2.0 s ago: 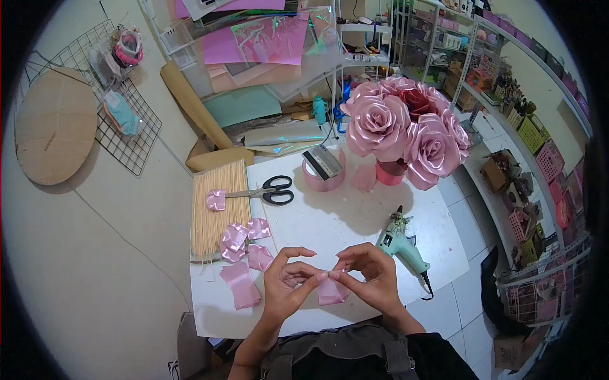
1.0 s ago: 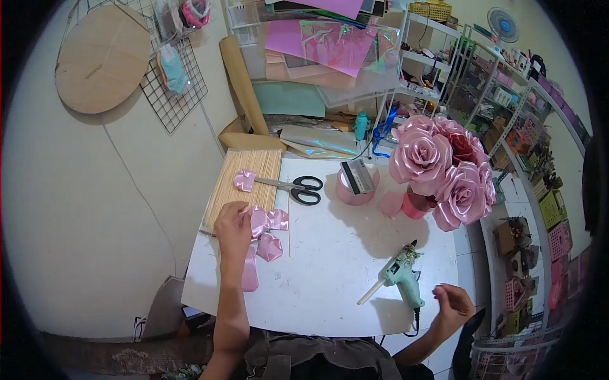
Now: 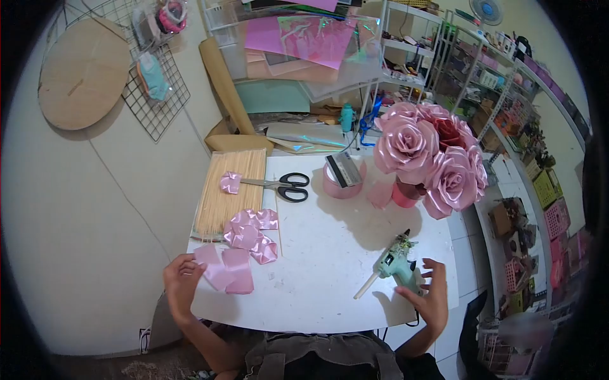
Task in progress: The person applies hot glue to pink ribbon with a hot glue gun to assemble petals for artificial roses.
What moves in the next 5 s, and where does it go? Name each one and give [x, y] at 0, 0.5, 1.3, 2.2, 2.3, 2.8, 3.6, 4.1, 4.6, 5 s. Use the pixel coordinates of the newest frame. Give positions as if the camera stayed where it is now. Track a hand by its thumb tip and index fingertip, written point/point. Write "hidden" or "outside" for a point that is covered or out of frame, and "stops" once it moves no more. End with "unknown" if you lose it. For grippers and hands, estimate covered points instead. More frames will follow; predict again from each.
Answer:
mint green hot glue gun: [396, 263] [399, 267] [431, 275] [367, 288] [366, 288] [363, 289] [375, 291] [359, 296] [362, 292] [393, 258]
pink satin ribbon piece: [213, 267] [277, 239] [328, 249] [319, 262] [318, 263] [320, 269] [316, 252] [312, 249] [308, 247] [317, 256]
left hand: [206, 266]/[198, 261] [268, 250]/[256, 230] [322, 254]/[309, 220] [309, 266]/[315, 243] [309, 267]/[317, 244] [311, 271]/[319, 249] [308, 260]/[307, 237] [303, 262]/[297, 237] [297, 260]/[286, 232] [311, 265]/[302, 232]
right hand: [403, 289]/[426, 261] [404, 288]/[416, 261] [405, 290]/[409, 270] [348, 307]/[360, 290] [347, 306]/[358, 291] [343, 306]/[356, 294] [354, 309]/[365, 300] [340, 315]/[358, 307] [347, 311]/[359, 302] [390, 281]/[405, 260]

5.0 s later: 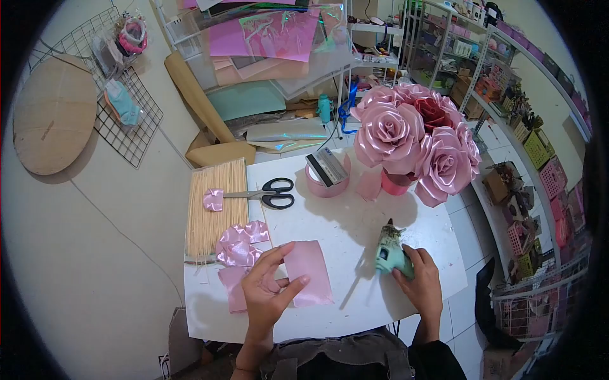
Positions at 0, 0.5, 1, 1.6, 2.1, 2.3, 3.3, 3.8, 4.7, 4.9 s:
pink satin ribbon piece: [308, 273] [331, 287] [336, 299] [337, 304] [336, 304] [335, 307] [333, 307] [331, 300] [320, 287] [320, 287]
left hand: [307, 277]/[291, 245] [329, 291]/[325, 258] [334, 301]/[335, 272] [333, 305]/[339, 279] [333, 306]/[338, 279] [332, 308]/[339, 281] [332, 306]/[337, 278] [328, 304]/[323, 267] [320, 295]/[298, 264] [322, 293]/[300, 265]
right hand: [392, 275]/[405, 252] [369, 284]/[373, 265] [351, 294]/[351, 282] [346, 294]/[346, 279] [342, 292]/[342, 286] [340, 293]/[341, 289] [344, 291]/[341, 286] [353, 295]/[343, 279] [332, 307]/[328, 288] [329, 306]/[330, 291]

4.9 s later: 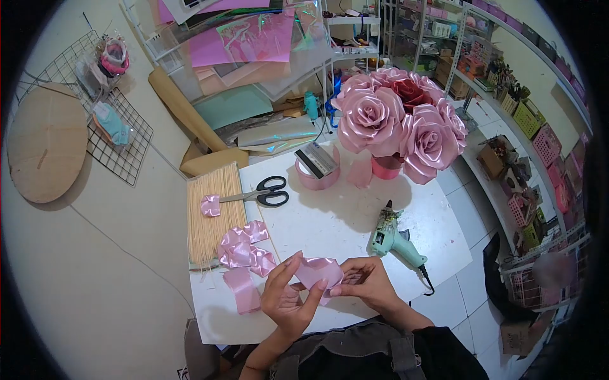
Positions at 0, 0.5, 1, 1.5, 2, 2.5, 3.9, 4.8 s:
mint green hot glue gun: [391, 237] [391, 237] [391, 237] [391, 237] [391, 237] [391, 237] [378, 266] [363, 274]
pink satin ribbon piece: [321, 275] [321, 275] [316, 271] [317, 271] [324, 286] [342, 278] [313, 251] [314, 255]
left hand: [323, 281]/[297, 255] [321, 284]/[296, 257] [312, 280]/[289, 252] [315, 278]/[292, 253] [306, 276]/[279, 246] [332, 285]/[327, 261] [306, 265]/[296, 250] [308, 269]/[298, 253]
right hand: [332, 294]/[331, 279] [332, 286]/[331, 278] [340, 287]/[333, 273] [344, 277]/[337, 274] [337, 290]/[336, 285] [351, 267]/[348, 262] [357, 287]/[363, 267] [342, 295]/[351, 276]

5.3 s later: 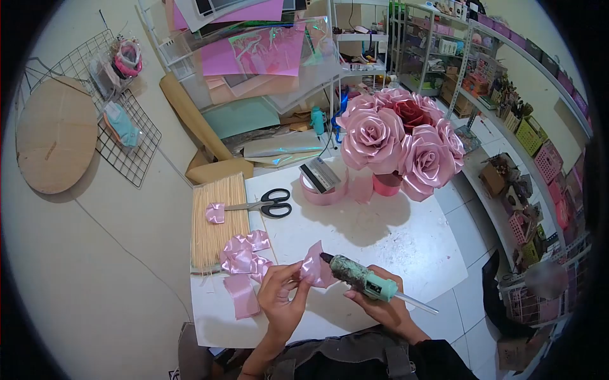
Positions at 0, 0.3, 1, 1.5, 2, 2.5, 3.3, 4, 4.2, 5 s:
mint green hot glue gun: [363, 278] [377, 278] [361, 286] [387, 247] stops
pink satin ribbon piece: [316, 266] [308, 263] [304, 263] [303, 263] [343, 293] [339, 302] [333, 301] [336, 300] [334, 300] [319, 284]
left hand: [309, 279]/[298, 266] [302, 276]/[291, 265] [299, 276]/[279, 255] [292, 274]/[286, 256] [335, 300]/[338, 271] [334, 293]/[336, 277] [324, 288]/[331, 282] [327, 286]/[328, 279] [326, 284]/[327, 280] [300, 272]/[292, 262]
right hand: [343, 297]/[352, 282] [355, 291]/[365, 279] [343, 305]/[357, 292] [388, 262]/[396, 245] [368, 276]/[371, 250] [353, 279]/[348, 269] [342, 286]/[337, 269] [338, 287]/[336, 266] [336, 286]/[336, 264] [331, 314]/[333, 258]

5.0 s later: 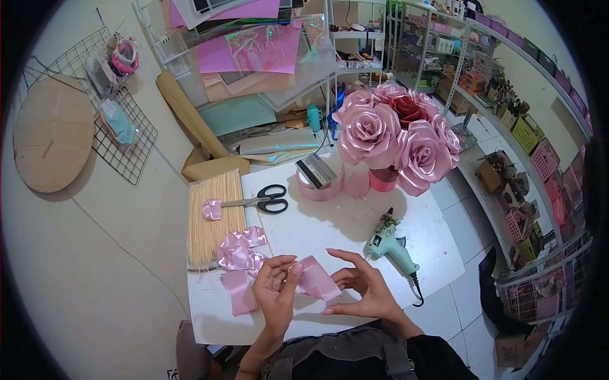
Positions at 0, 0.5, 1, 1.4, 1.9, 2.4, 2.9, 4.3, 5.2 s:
mint green hot glue gun: [389, 244] [389, 244] [389, 244] [389, 244] [389, 244] [389, 244] [389, 244] [403, 257] [346, 270]
pink satin ribbon piece: [316, 279] [336, 275] [337, 292] [334, 295] [334, 296] [335, 295] [234, 240] [235, 234] [235, 234]
pink satin ribbon piece: [239, 293] [239, 293] [239, 293] [239, 293] [239, 293] [239, 293] [239, 293] [220, 284] [309, 273]
left hand: [296, 267]/[289, 257] [331, 292]/[330, 270] [317, 281]/[322, 264] [325, 285]/[325, 273] [324, 281]/[324, 277] [323, 280]/[320, 266] [217, 246]/[210, 236] [208, 284]/[204, 273] [298, 273]/[286, 269]
right hand: [328, 309]/[330, 253] [348, 269]/[360, 234] [348, 279]/[342, 269] [345, 285]/[338, 279] [337, 282]/[336, 265] [336, 283]/[338, 262] [394, 253]/[403, 229] [397, 284]/[402, 255] [323, 289]/[328, 271]

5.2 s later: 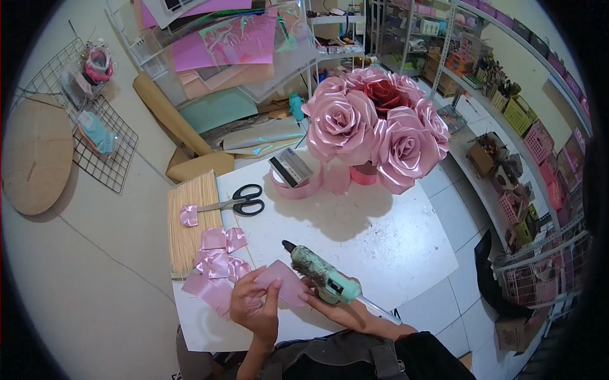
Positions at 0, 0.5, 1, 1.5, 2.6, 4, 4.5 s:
mint green hot glue gun: [324, 276] [337, 303] [341, 291] [335, 287] [355, 276] [385, 239] [382, 243]
pink satin ribbon piece: [283, 283] [278, 279] [279, 268] [277, 266] [302, 284] [290, 271] [306, 286]
left hand: [274, 281]/[260, 278] [267, 282]/[261, 273] [279, 280]/[260, 261] [277, 275]/[258, 261] [298, 292]/[292, 261] [290, 285]/[270, 258] [306, 298]/[283, 263]
right hand: [301, 297]/[306, 277] [326, 317]/[329, 299] [328, 309]/[334, 288] [322, 308]/[331, 296] [347, 301]/[358, 283] [397, 259]/[404, 232] [333, 314]/[324, 284]

